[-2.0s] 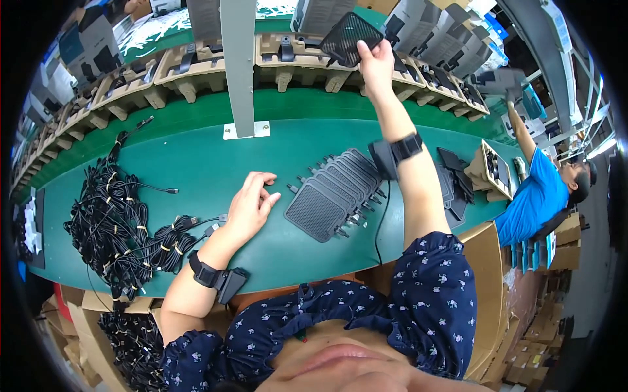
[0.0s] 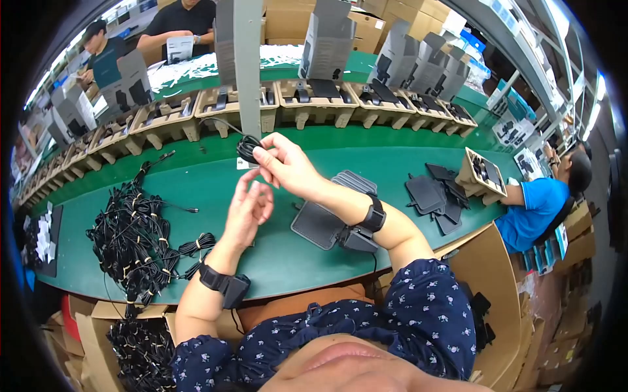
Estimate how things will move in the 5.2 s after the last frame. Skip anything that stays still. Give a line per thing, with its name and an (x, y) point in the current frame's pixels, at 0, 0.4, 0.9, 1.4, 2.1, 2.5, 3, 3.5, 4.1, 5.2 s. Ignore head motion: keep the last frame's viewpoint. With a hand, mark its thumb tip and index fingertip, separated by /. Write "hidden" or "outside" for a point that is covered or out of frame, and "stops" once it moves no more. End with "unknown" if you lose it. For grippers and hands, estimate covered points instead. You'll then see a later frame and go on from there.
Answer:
coiled black USB cable: (249, 149) (267, 191) (257, 236) (281, 219) (384, 83) hidden hidden hidden hidden hidden
coiled black USB cable: (199, 242) (199, 242) (199, 242) (199, 242) (199, 242) (199, 242) (199, 242) (199, 242) (199, 242) (174, 217)
left hand: (263, 182)/(270, 175) (250, 181)/(250, 168) (268, 196)/(278, 203) (275, 214)/(275, 213) (248, 202)/(245, 193) (248, 203)/(246, 195) (249, 204)/(247, 198) (250, 203)/(249, 197) (247, 202)/(247, 196) (258, 213)/(254, 193)
right hand: (255, 154)/(257, 153) (275, 194)/(277, 182) (264, 222)/(243, 196) (289, 226)/(269, 206) (388, 84)/(391, 78) (370, 88)/(377, 87) (370, 87)/(379, 88) (383, 96)/(381, 91) (383, 98)/(381, 96) (190, 268)/(183, 257)

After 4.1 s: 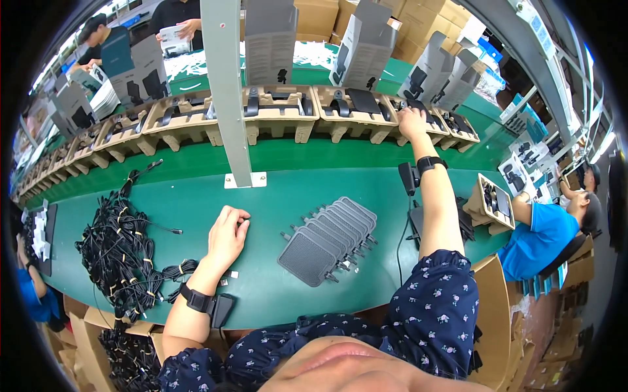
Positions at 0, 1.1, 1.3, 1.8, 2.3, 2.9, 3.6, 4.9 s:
coiled black USB cable: (181, 269) (165, 236) (162, 231) (229, 194) (230, 270) (360, 83) hidden hidden
left hand: (247, 224)/(247, 217) (258, 238)/(254, 216) (259, 232)/(258, 211) (216, 208)/(215, 190) (247, 242)/(255, 252) (230, 234)/(226, 220) (226, 235)/(223, 224) (231, 223)/(228, 211)
right hand: (402, 116)/(400, 113) (182, 289)/(176, 276) (175, 238)/(168, 223) (235, 198)/(231, 179) (250, 264)/(217, 249) (353, 89)/(364, 88) (340, 81)/(349, 81) (186, 165)/(170, 166)

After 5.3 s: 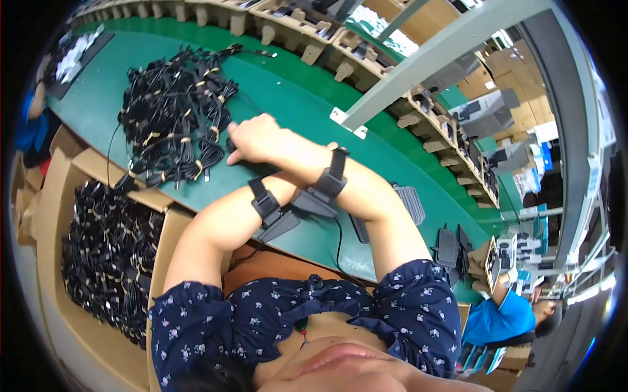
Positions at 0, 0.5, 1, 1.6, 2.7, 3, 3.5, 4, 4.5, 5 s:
black rectangular pad: (360, 229) (360, 229) (360, 229) (360, 229) (438, 128) (454, 124) (453, 130) (464, 138) stops
coiled black USB cable: (233, 145) (330, 116) (360, 154) (329, 134) (327, 139) (328, 140) (333, 142) (336, 159) (340, 177) (445, 115)
left hand: (339, 167)/(344, 156) (343, 170)/(357, 164) (347, 136)/(354, 145) (331, 145)/(337, 139) (332, 148)/(326, 153) (333, 150)/(326, 156) (337, 154)/(333, 157) (347, 178)/(340, 187) (341, 170)/(335, 168) (323, 151)/(322, 146)
right hand: (232, 165)/(241, 137) (326, 127)/(335, 117) (363, 145)/(365, 135) (381, 211)/(396, 189) (439, 138)/(439, 139) (456, 128)/(461, 128) (455, 138)/(462, 138) (343, 188)/(341, 160) (346, 191)/(351, 168) (450, 113)/(449, 118)

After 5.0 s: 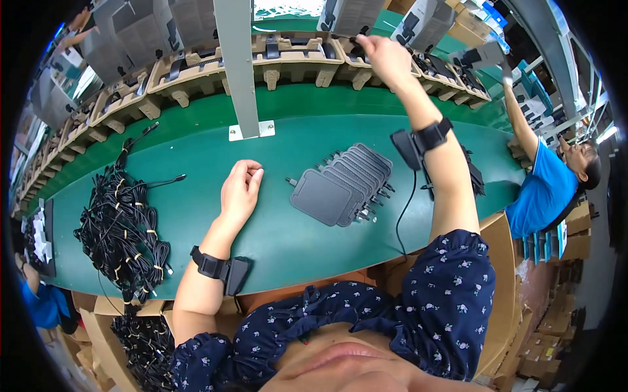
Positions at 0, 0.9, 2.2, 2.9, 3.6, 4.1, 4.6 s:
black rectangular pad: (320, 197) (320, 197) (320, 197) (302, 167) (350, 45) (349, 56) (349, 56)
left hand: (260, 172)/(258, 167) (258, 176)/(259, 170) (261, 171)/(261, 166) (284, 174)/(279, 172) (287, 188)/(282, 173) (293, 186)/(286, 173) (300, 178)/(301, 165)
right hand: (359, 38)/(366, 43) (347, 46)/(359, 49) (331, 152)/(333, 127) (316, 173)/(312, 150) (360, 31)/(367, 30) (335, 56)/(347, 57) (156, 176)/(139, 171)

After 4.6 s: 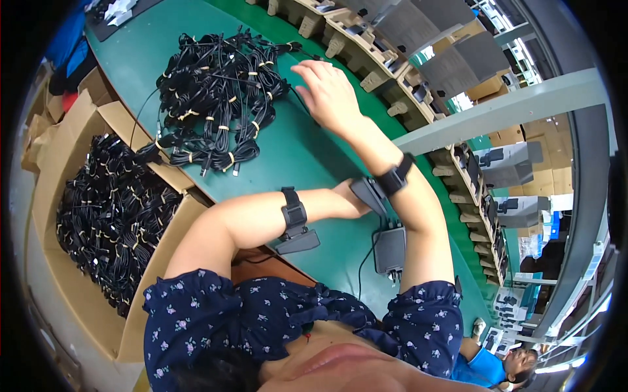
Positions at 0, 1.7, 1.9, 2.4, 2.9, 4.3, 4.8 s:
coiled black USB cable: hidden (359, 142) (381, 154) (383, 150) (330, 197) (467, 154) hidden
left hand: (373, 206)/(382, 199) (371, 194)/(390, 184) (361, 165)/(376, 142) (374, 158)/(384, 158) (361, 182)/(356, 192) (353, 168)/(353, 166) (351, 169)/(352, 167)
right hand: (302, 89)/(298, 69) (358, 159)/(363, 144) (385, 166)/(394, 157) (388, 162)/(394, 159) (356, 197)/(357, 170) (473, 152)/(471, 152) (471, 153)/(471, 154)

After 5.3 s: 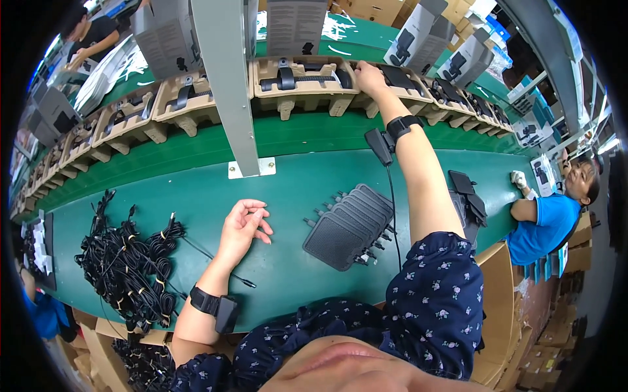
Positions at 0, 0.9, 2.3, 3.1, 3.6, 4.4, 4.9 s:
black rectangular pad: (332, 243) (332, 243) (259, 249) (344, 55) (342, 62) (340, 76) (340, 76)
coiled black USB cable: (168, 236) (168, 236) (168, 236) (168, 236) (168, 236) (188, 244) (204, 157)
left hand: (262, 212)/(265, 206) (268, 216)/(268, 210) (242, 237)/(246, 229) (265, 235)/(265, 220) (272, 231)/(269, 218) (266, 236)/(268, 218) (229, 209)/(238, 193)
right hand: (355, 69)/(358, 68) (332, 245)/(324, 200) (269, 249)/(259, 242) (352, 60)/(359, 61) (317, 79)/(330, 78) (178, 253)/(185, 236) (206, 163)/(206, 164)

